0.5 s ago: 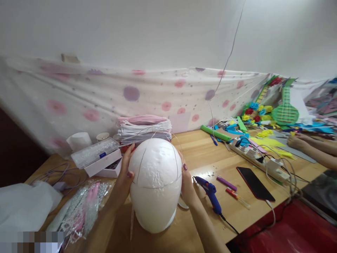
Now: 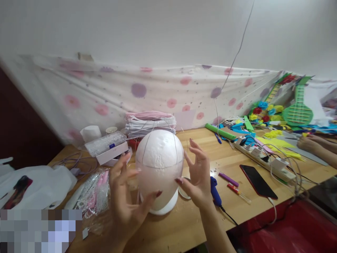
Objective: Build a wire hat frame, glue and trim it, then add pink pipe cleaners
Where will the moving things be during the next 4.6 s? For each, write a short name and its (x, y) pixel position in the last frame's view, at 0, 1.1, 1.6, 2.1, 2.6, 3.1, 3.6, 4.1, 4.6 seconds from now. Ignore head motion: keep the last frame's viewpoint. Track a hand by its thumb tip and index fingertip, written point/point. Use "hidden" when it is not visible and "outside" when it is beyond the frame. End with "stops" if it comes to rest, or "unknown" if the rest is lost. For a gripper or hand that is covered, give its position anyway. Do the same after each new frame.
white foam mannequin head: (160, 171) (160, 171) (160, 167) (161, 163) (162, 161) (163, 165) (161, 170) (160, 170) (159, 167)
wire hat frame: (160, 149) (160, 149) (160, 150) (161, 154) (162, 154) (163, 157) (161, 152) stops
left hand: (155, 182)/(138, 167) (146, 175)/(130, 161) (139, 158)/(138, 137) unknown
right hand: (177, 176)/(189, 149) (195, 164)/(197, 152) (181, 156)/(185, 138) (185, 160)/(179, 140) (184, 161)/(179, 140) (178, 158)/(174, 141) (188, 145)/(176, 140) (186, 145)/(177, 136) (194, 147)/(175, 138)

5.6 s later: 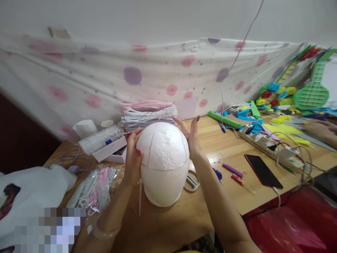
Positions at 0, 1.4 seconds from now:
left hand: (138, 148)/(140, 130) (148, 164)/(136, 147)
right hand: (198, 114)/(170, 116) (185, 122)/(169, 119)

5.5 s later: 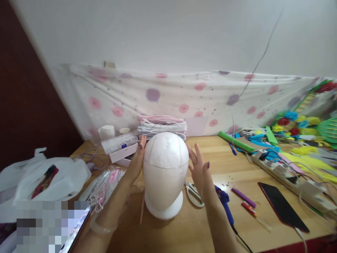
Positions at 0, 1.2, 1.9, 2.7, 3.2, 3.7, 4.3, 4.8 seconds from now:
white foam mannequin head: (165, 174) (154, 179) (155, 180) (163, 174) (162, 168) (167, 174) (158, 176) (158, 172)
wire hat frame: (166, 150) (156, 164) (157, 167) (170, 163) (166, 159) (174, 162) (161, 165) (161, 165)
left hand: (140, 142)/(144, 133) (118, 158)/(125, 144) (135, 170)/(131, 147) (141, 179)/(134, 154) (151, 183)/(138, 146) (154, 179)/(141, 146) (142, 179)/(134, 148) (153, 185)/(140, 142)
right hand: (209, 161)/(195, 144) (195, 161)/(180, 146) (171, 195)/(180, 154) (182, 188)/(185, 152) unknown

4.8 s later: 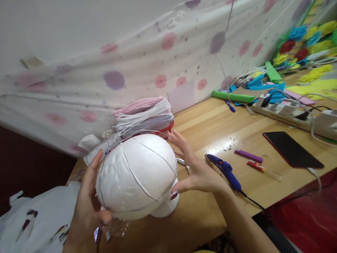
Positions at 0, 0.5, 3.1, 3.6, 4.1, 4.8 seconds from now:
white foam mannequin head: (138, 177) (139, 166) (141, 167) (142, 159) (141, 175) (149, 173)
wire hat frame: (137, 170) (139, 157) (141, 163) (142, 155) (140, 169) (150, 161)
left hand: (112, 216)/(102, 152) (109, 183)/(102, 146) unknown
right hand: (169, 198)/(173, 129) (161, 196)/(162, 129) (154, 173)/(165, 131) (163, 175)/(165, 142) (162, 212)/(171, 140) (173, 200)/(177, 135)

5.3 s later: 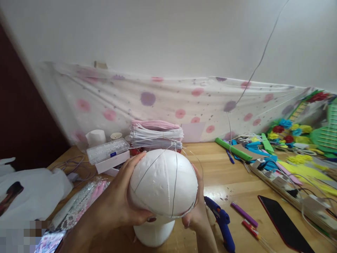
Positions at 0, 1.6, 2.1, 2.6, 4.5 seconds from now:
white foam mannequin head: (162, 191) (165, 188) (168, 186) (168, 188) (155, 171)
wire hat frame: (166, 180) (176, 175) (201, 174) (223, 172) (256, 199)
left hand: (150, 210)/(144, 153) (154, 203)/(143, 160) (153, 209)/(146, 157) (153, 220)/(142, 156) (147, 181)/(128, 147)

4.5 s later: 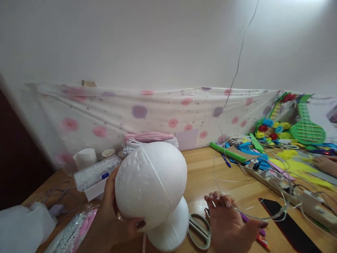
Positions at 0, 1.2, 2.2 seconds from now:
white foam mannequin head: (153, 191) (186, 141) (207, 146)
wire hat frame: (258, 207) (268, 249) hidden
left hand: (145, 206)/(121, 167) (187, 144)/(164, 128) (215, 156)/(200, 134)
right hand: (272, 225)/(227, 207) outside unknown

